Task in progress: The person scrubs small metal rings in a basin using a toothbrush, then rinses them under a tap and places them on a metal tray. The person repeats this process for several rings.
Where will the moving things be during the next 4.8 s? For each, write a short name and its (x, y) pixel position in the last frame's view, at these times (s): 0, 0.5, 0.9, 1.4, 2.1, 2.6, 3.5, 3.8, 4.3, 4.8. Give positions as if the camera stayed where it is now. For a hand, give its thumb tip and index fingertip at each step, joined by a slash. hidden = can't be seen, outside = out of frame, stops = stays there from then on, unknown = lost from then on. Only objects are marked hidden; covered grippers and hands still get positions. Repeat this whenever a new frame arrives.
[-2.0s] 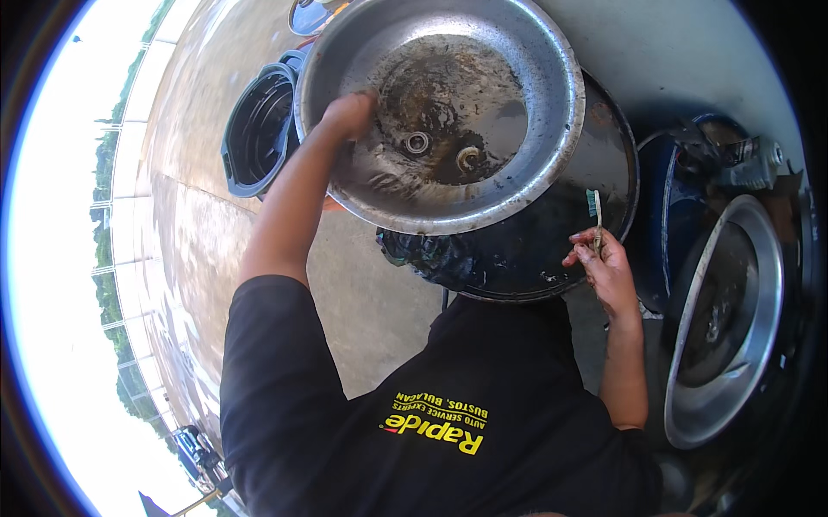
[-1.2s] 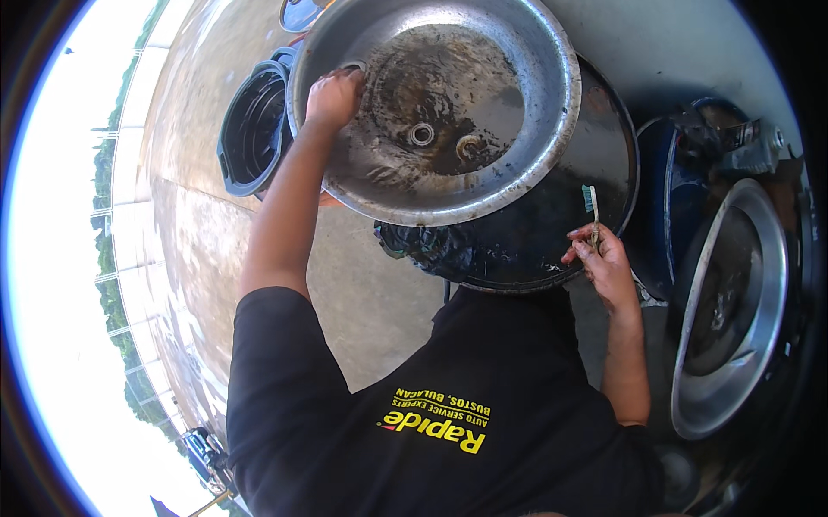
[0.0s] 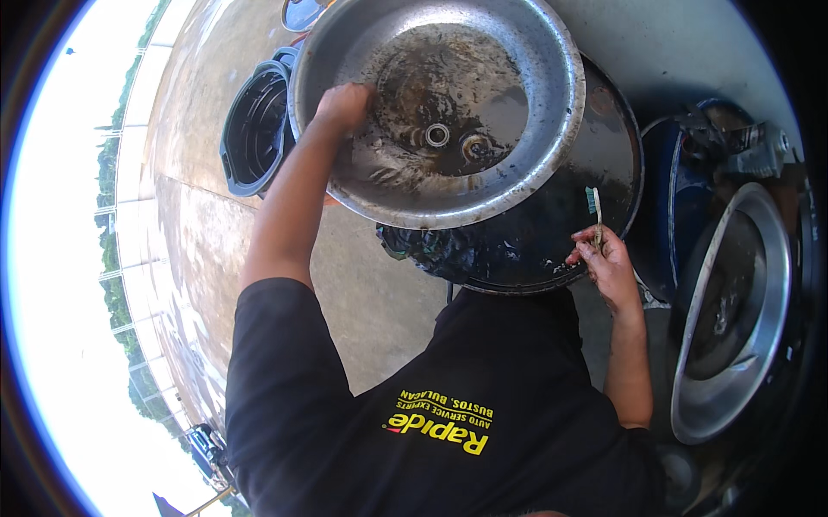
left hand: (361, 103)/(369, 94) (358, 106)/(366, 96) (355, 115)/(364, 107) (361, 104)/(368, 94) (356, 120)/(368, 113) (356, 99)/(361, 87) (363, 100)/(368, 88) (366, 103)/(372, 91) (364, 119)/(370, 116) (359, 111)/(367, 103)

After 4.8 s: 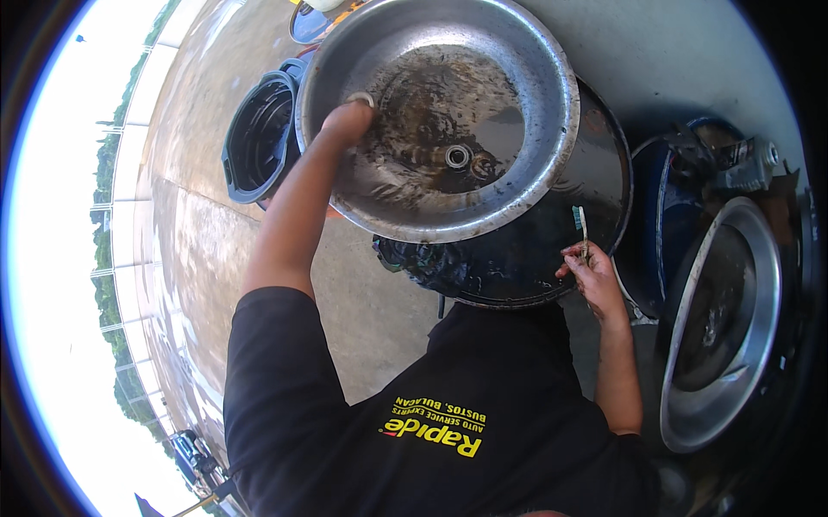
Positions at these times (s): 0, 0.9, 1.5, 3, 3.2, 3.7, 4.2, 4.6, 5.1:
large metal roller bearing ring: (361, 105) (374, 117) (437, 172) (501, 118) (468, 121) (426, 193) (410, 153) (425, 198) (423, 163)
green and white toothbrush: (585, 239) (581, 239) (567, 220) (599, 260) (588, 251) (573, 246) (569, 245) (572, 246) (576, 242)
left hand: (360, 125)/(368, 118) (362, 112)/(355, 115) (395, 164)/(394, 161) (492, 128)/(490, 120) (473, 125)/(463, 107) (426, 197)/(437, 172) (411, 179)/(411, 155) (421, 199)/(436, 182) (433, 179)/(433, 166)
right hand: (567, 257)/(565, 255) (565, 256)/(563, 255) (550, 245)/(553, 230) (589, 277)/(592, 268) (580, 270)/(582, 260) (567, 266)/(568, 255) (562, 265)/(564, 254) (566, 264)/(567, 255) (569, 260)/(571, 252)

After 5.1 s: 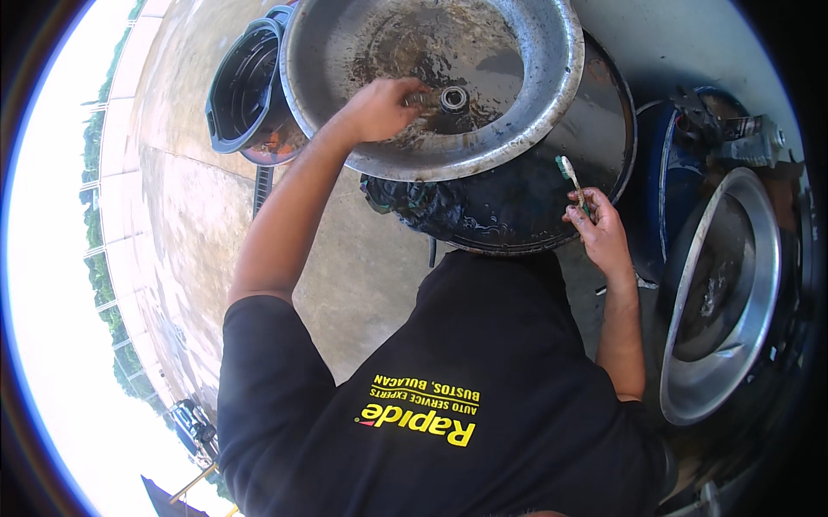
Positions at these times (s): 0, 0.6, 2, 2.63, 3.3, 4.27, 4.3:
large metal roller bearing ring: (415, 100) (411, 96) (411, 142) (413, 129) (412, 106) (411, 126) (415, 144)
left hand: (426, 115)/(426, 103) (412, 105)/(420, 82) (407, 157)/(418, 143) (418, 133)/(421, 119) (415, 116)/(426, 96) (415, 143)/(413, 128) (415, 153)/(413, 137)

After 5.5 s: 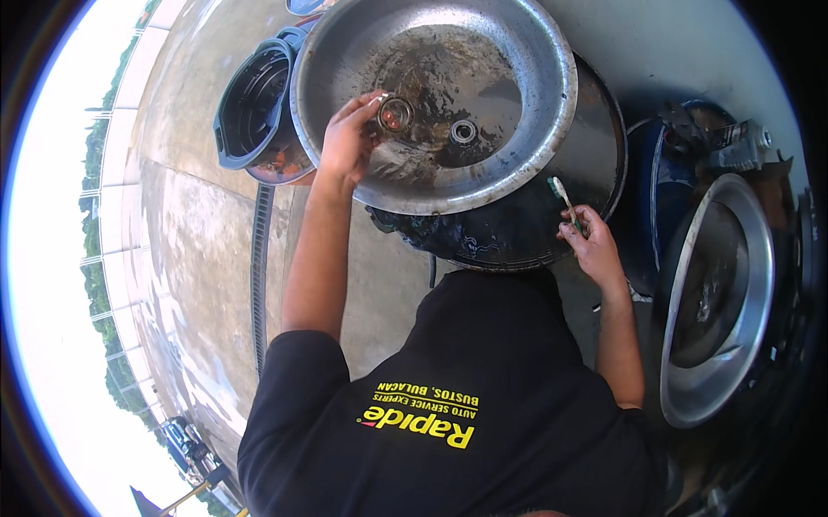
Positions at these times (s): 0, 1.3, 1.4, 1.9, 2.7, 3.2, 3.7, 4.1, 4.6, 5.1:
large metal roller bearing ring: (393, 115) (303, 212) (311, 211) (329, 217) (436, 229) (554, 188) (514, 158) (463, 135) (432, 119) (471, 93)
green and white toothbrush: (571, 209) (527, 196) (524, 199) (541, 194) (600, 184) (620, 182) (577, 166) (507, 175) (511, 93) (505, 100)
left hand: (375, 102)/(387, 96) (293, 208)/(291, 205) (301, 206)/(298, 205) (323, 210)/(320, 209) (430, 228)/(430, 209) (536, 189)/(541, 157) (501, 163)/(505, 133) (454, 137)/(449, 112) (424, 121)/(420, 100) (484, 100)/(469, 86)
right hand: (562, 225)/(564, 216) (524, 221)/(523, 208) (522, 224)/(522, 211) (537, 219)/(536, 206) (589, 208)/(591, 196) (577, 204)/(574, 176) (588, 184)/(578, 180) (527, 189)/(523, 173) (525, 107)/(524, 101) (523, 111)/(522, 113)

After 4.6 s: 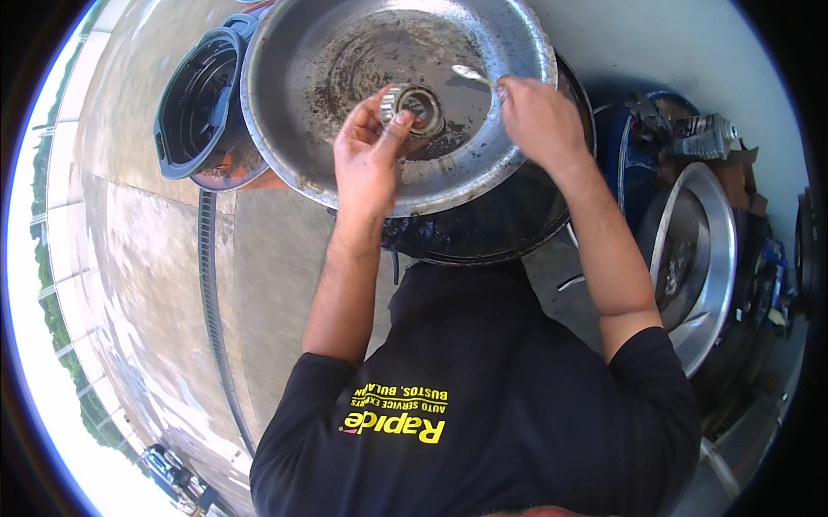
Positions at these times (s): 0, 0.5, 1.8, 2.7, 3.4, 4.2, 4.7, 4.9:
large metal roller bearing ring: (411, 110) (437, 80) (425, 52) (425, 56) (414, 65) (454, 72) (432, 72) (428, 24)
green and white toothbrush: (490, 83) (478, 89) (449, 52) (447, 59) (485, 73) (588, 201) (581, 212) (586, 211)
left hand: (404, 112)/(396, 89) (451, 88)/(434, 73) (402, 37)/(414, 26) (401, 35)/(415, 28) (402, 41)/(405, 38) (463, 82)/(468, 62) (437, 81)/(443, 63) (436, 40)/(429, 20)
right hand: (506, 99)/(503, 91) (497, 101)/(495, 102) (468, 75)/(464, 67) (461, 86)/(460, 72) (501, 94)/(502, 88) (594, 212)/(592, 202) (588, 223)/(586, 213) (591, 222)/(589, 214)

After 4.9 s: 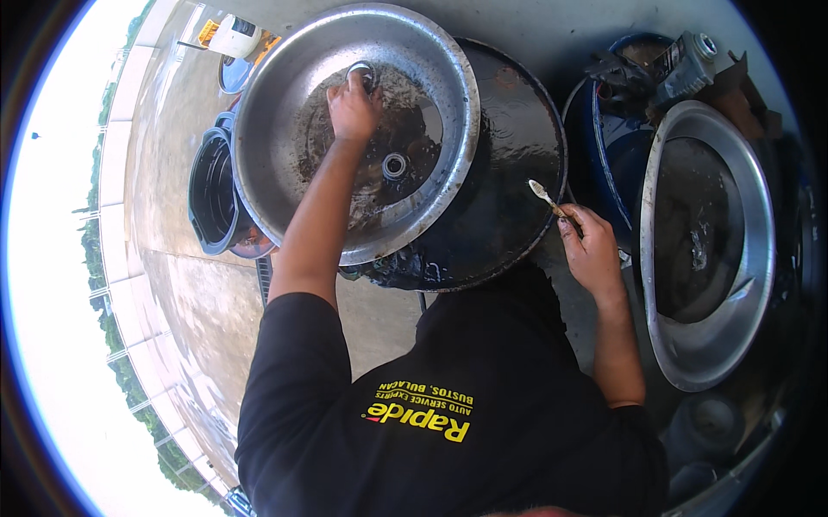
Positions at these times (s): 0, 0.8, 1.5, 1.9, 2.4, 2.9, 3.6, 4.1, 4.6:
large metal roller bearing ring: (362, 78) (360, 84) (358, 79) (373, 91) (349, 79) (363, 93) (372, 140) (545, 192) (604, 110)
green and white toothbrush: (556, 208) (552, 210) (547, 213) (547, 216) (543, 212) (539, 211) (535, 158) (587, 185) (626, 107)
left hand: (376, 88)/(361, 73) (372, 92)/(365, 78) (368, 95)/(371, 88) (373, 101)/(374, 96) (365, 90)/(364, 80) (364, 100)/(366, 95) (337, 139)/(341, 124) (437, 198)/(437, 179) (403, 197)/(402, 185)
right hand: (564, 219)/(563, 209) (561, 222)/(559, 211) (555, 224)/(555, 214) (557, 225)/(557, 215) (553, 223)/(551, 214) (549, 222)/(548, 213) (499, 187)/(501, 160) (556, 189)/(559, 189) (614, 107)/(617, 117)

